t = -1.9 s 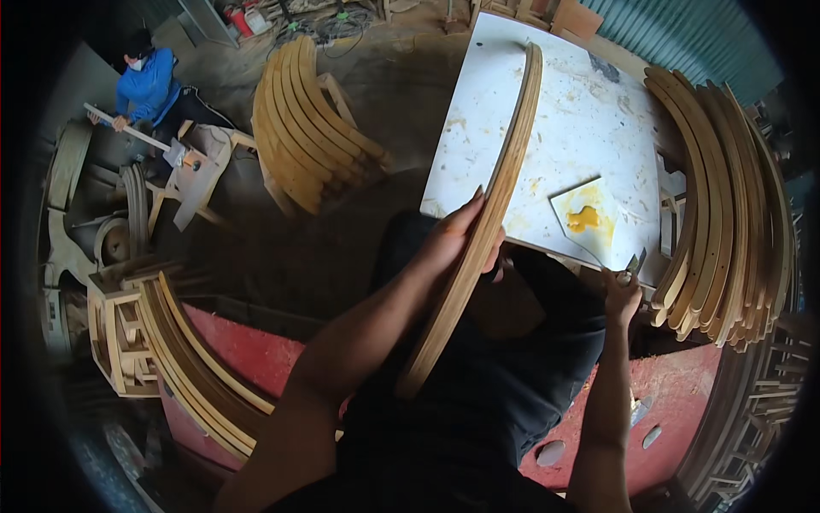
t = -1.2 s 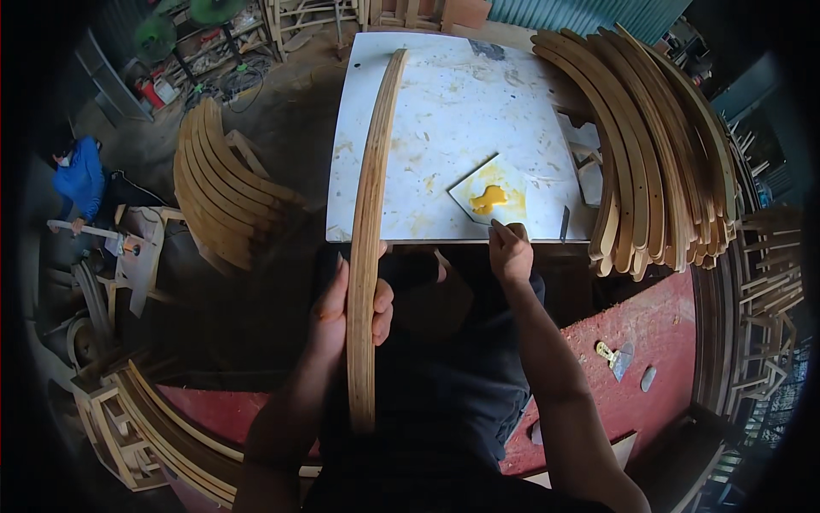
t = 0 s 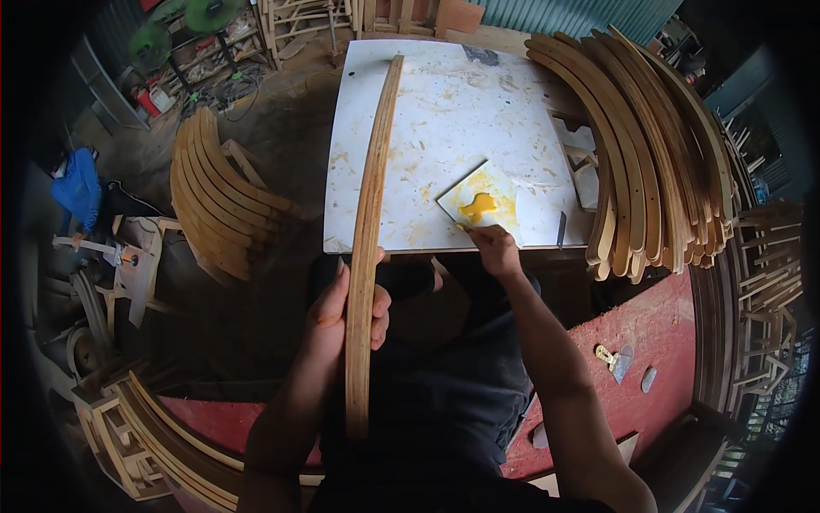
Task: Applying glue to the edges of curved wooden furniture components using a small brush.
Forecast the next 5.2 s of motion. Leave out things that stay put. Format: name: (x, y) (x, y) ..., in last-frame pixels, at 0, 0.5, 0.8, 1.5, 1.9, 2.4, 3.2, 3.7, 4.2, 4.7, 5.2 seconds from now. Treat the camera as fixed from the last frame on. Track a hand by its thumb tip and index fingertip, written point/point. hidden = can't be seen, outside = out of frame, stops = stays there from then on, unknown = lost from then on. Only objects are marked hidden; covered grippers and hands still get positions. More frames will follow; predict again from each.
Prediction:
curved laminated wooden piece: (368, 224) (404, 188) (404, 191) (385, 234) (385, 256) (384, 266) (382, 263) (377, 272) stops
small metal applicator blade: (468, 230) (485, 342) (461, 378) (435, 361) (410, 317) (396, 319) (388, 287) (380, 351) (389, 372) (380, 384) (371, 369)
left hand: (333, 265)/(382, 254) (377, 169)/(419, 198) (379, 167)/(416, 198) (357, 228)/(396, 263) (354, 293)/(395, 321) (349, 297)/(393, 310) (347, 295)/(388, 317) (344, 295)/(395, 301) stops
right hand: (473, 235)/(472, 233) (491, 353)/(476, 338) (474, 388)/(455, 370) (453, 379)/(433, 360) (424, 341)/(413, 320) (411, 343)/(402, 322) (413, 307)/(399, 290) (409, 358)/(391, 350) (411, 385)/(396, 370) (411, 389)/(394, 384) (405, 372)/(384, 369)

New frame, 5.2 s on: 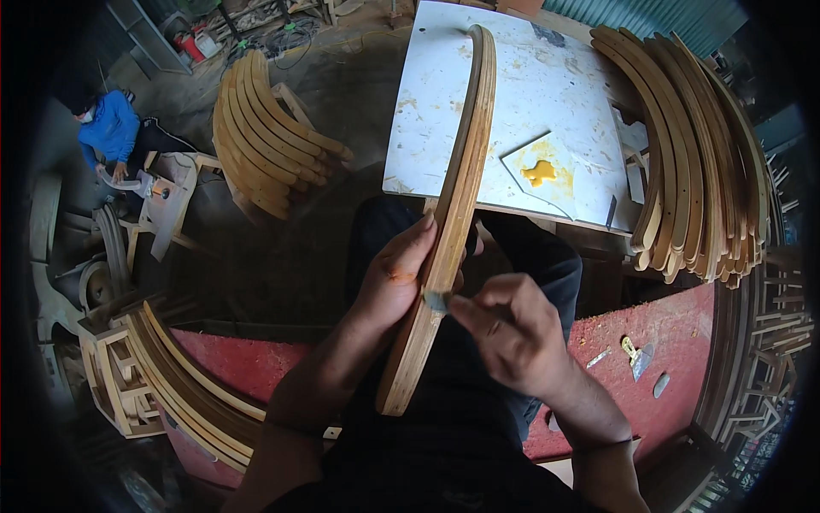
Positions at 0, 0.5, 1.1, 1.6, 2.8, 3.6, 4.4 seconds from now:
curved laminated wooden piece: (457, 205) (426, 209) (421, 236) (423, 237) (426, 240) (423, 241) (423, 233)
small metal applicator blade: (437, 303) (461, 320) (442, 258) (435, 272) (417, 273) (415, 280) (388, 355)
left hand: (426, 213)/(470, 236) (382, 243)/(424, 254) (372, 303)/(408, 300) (375, 300)/(411, 302) (376, 302)/(411, 300) stops
right hand: (470, 312)/(455, 302) (482, 342)/(470, 323) (454, 282)/(446, 256) (459, 295)/(443, 278) (438, 300)/(427, 278) (449, 309)/(429, 285) (433, 351)/(408, 338)

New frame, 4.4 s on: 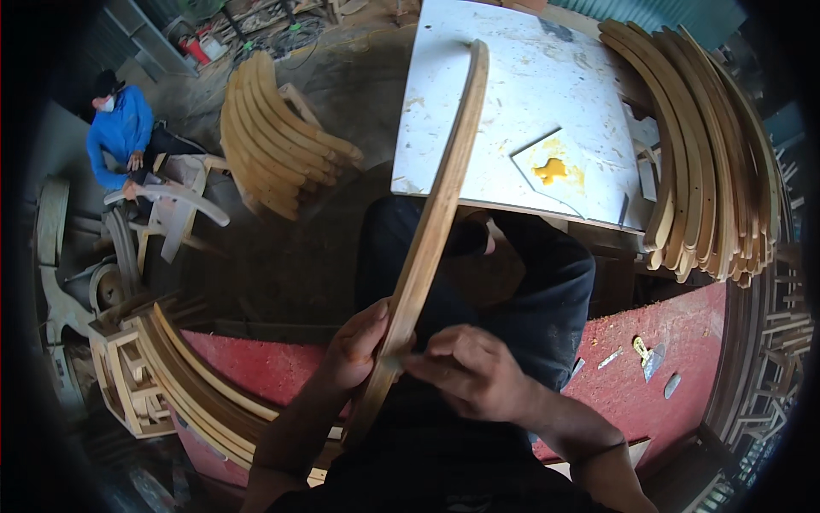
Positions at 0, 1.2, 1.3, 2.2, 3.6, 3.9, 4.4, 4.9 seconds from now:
curved laminated wooden piece: (429, 237) (440, 220) (441, 227) (443, 231) (440, 240) (439, 243) (436, 244) (441, 219)
small metal applicator blade: (395, 362) (539, 201) (511, 232) (452, 266) (435, 292) (444, 264) (467, 294) (546, 187)
left hand: (377, 307)/(412, 304) (387, 278)/(417, 284) (395, 278)/(418, 307) (395, 281)/(424, 304) (391, 282)/(425, 290) (393, 285)/(422, 308) (376, 273)/(417, 293) (379, 280)/(410, 304)
right hand: (440, 357)/(414, 345) (543, 213)/(535, 221) (520, 241)/(508, 238) (476, 290)/(461, 267) (466, 307)/(450, 289) (469, 282)/(456, 266) (485, 318)/(477, 302) (548, 192)/(547, 186)

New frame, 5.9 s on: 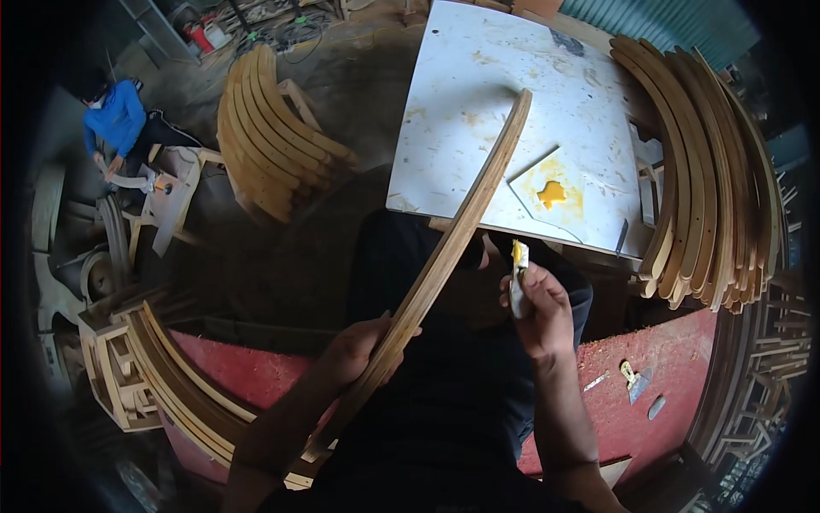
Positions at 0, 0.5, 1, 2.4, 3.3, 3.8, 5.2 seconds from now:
curved laminated wooden piece: (442, 260) (435, 269) (442, 265) (440, 270) (437, 284) (437, 283) (431, 279)
small metal applicator blade: (519, 267) (484, 255) (464, 252) (458, 284) (418, 335) (419, 318) (422, 352)
left hand: (385, 315)/(417, 332) (375, 335)/(407, 350) (379, 340)/(407, 348) (383, 344)/(408, 349) (377, 327)/(410, 352) (377, 330)/(412, 349) (371, 330)/(408, 354)
right hand: (530, 273)/(514, 265) (492, 272)/(481, 257) (475, 279)/(472, 259) (474, 305)/(463, 289) (450, 349)/(436, 335) (451, 330)/(438, 319) (444, 365)/(431, 354)

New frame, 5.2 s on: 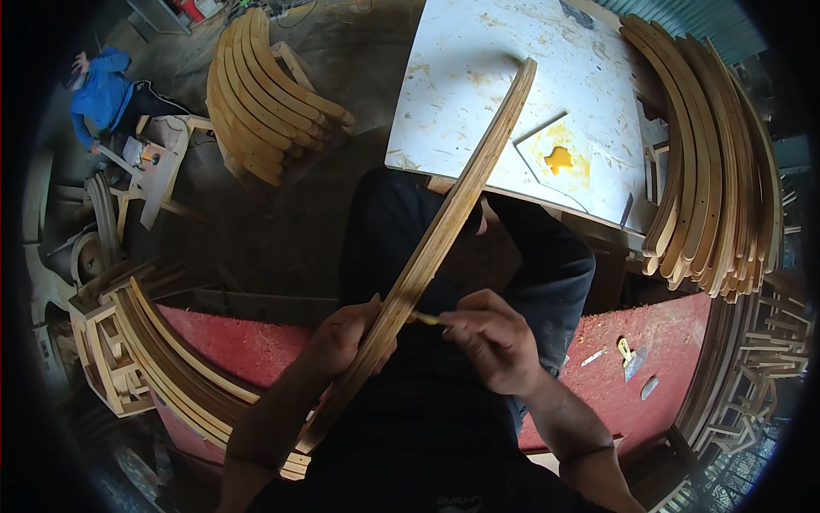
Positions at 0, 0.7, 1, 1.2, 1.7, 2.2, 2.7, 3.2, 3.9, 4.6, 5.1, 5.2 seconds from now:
curved laminated wooden piece: (438, 240) (426, 241) (425, 243) (422, 243) (453, 239) (455, 230) (443, 224) (439, 226) (439, 230) (439, 228) (414, 188) (399, 210)
small metal applicator blade: (429, 319) (440, 294) (447, 271) (422, 285) (488, 257) (477, 252) (473, 187) (471, 224) (460, 213) (449, 229) (471, 268) (492, 257)
left hand: (372, 295)/(411, 322) (361, 294)/(406, 323) (364, 295)/(407, 323) (364, 298)/(405, 323) (363, 326)/(381, 341) (366, 319)/(389, 333) (363, 309)/(392, 331) (360, 309)/(390, 331) (362, 309)/(391, 331) (365, 304)/(394, 331) (338, 281)/(369, 278) (345, 303)/(363, 295)
right hand: (452, 334)/(440, 322) (455, 306)/(447, 295) (455, 283)/(449, 271) (432, 293)/(426, 285) (505, 272)/(502, 258) (493, 271)/(490, 254) (483, 212)/(479, 191) (497, 254)/(484, 229) (484, 241)/(473, 216) (476, 250)/(463, 229) (488, 295)/(480, 274) (514, 281)/(503, 274)

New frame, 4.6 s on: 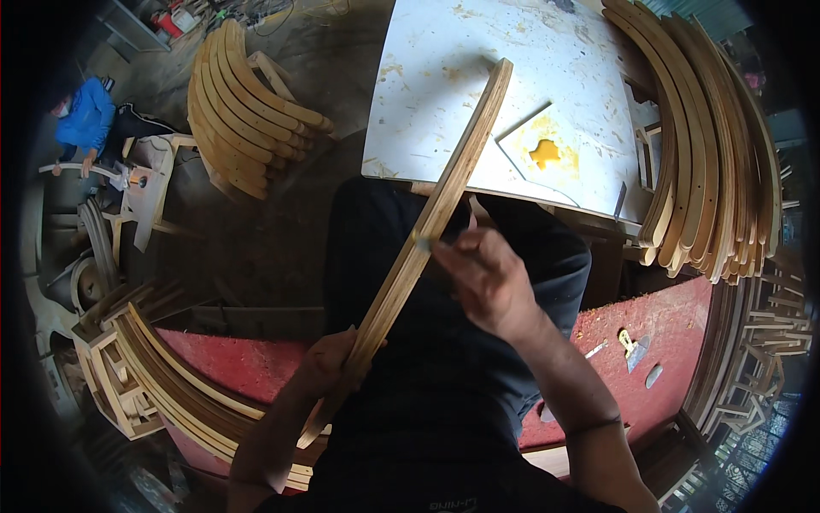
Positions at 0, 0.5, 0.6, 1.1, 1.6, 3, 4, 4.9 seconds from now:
curved laminated wooden piece: (420, 240) (393, 199) (379, 223) (409, 251) (415, 248) (415, 237) (420, 231) (421, 231)
small metal applicator blade: (425, 245) (450, 287) (472, 272) (457, 212) (454, 205) (492, 137) (467, 165) (483, 153)
left hand: (349, 323)/(382, 347) (321, 301)/(354, 293) (330, 323)/(350, 312) (364, 346)/(374, 338) (348, 319)/(376, 336) (335, 330)/(360, 344) (330, 332)/(355, 348) (333, 334)/(350, 353)
right hand: (457, 264)/(439, 245) (470, 313)/(460, 292) (498, 295)/(485, 290) (472, 234)/(460, 214) (470, 226)/(460, 206) (504, 152)/(494, 145) (486, 191)/(475, 169) (497, 174)/(489, 156)

